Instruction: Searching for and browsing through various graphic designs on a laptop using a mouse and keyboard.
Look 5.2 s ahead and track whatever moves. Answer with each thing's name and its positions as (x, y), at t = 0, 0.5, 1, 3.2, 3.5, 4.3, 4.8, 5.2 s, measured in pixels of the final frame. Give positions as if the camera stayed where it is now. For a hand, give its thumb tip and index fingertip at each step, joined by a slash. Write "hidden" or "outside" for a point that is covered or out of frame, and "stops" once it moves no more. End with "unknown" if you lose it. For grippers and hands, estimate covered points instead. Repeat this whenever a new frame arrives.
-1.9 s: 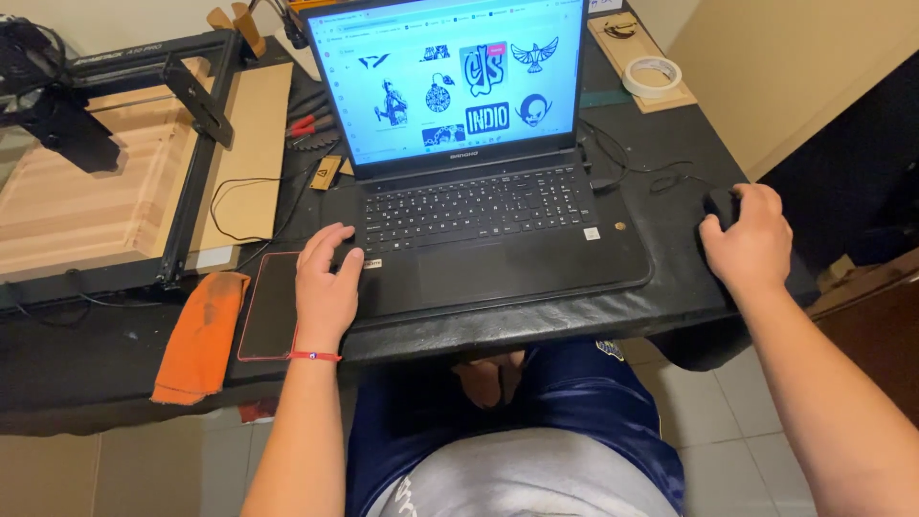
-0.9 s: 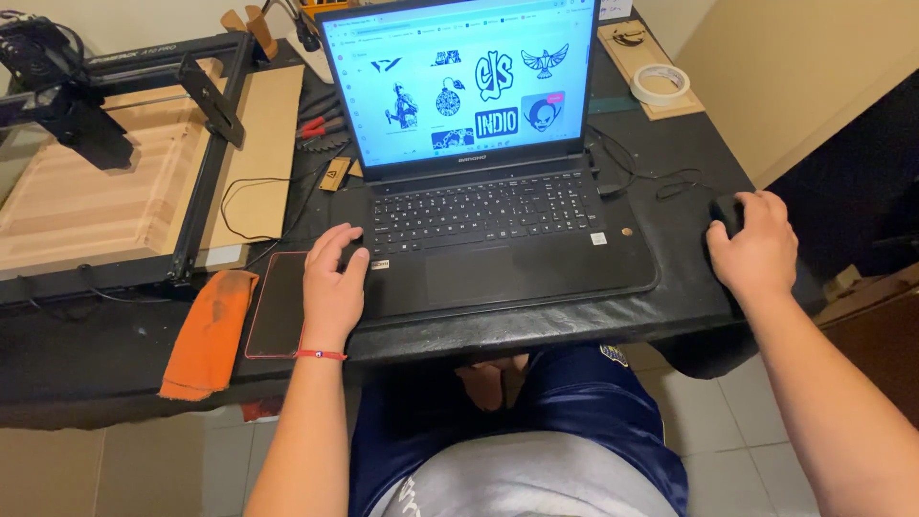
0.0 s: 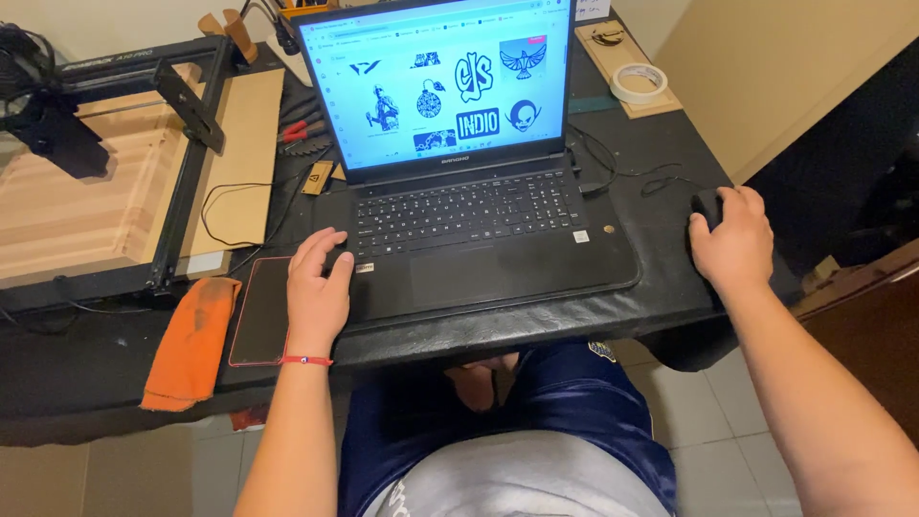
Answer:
black wired computer mouse: (712, 213) (711, 213) (711, 214) hidden (781, 262) (728, 228) (716, 228) (716, 227)
left hand: (345, 258)/(349, 238) (342, 257)/(348, 238) (342, 258)/(348, 238) (500, 205)/(507, 190) (405, 243)/(412, 226) (351, 271)/(354, 250) stops
right hand: (697, 216)/(720, 192) (696, 220)/(721, 191) (697, 219)/(715, 196) (858, 288)/(844, 295) (764, 268)/(790, 242) (713, 233)/(736, 203) (702, 235)/(726, 205) (702, 234)/(720, 202)

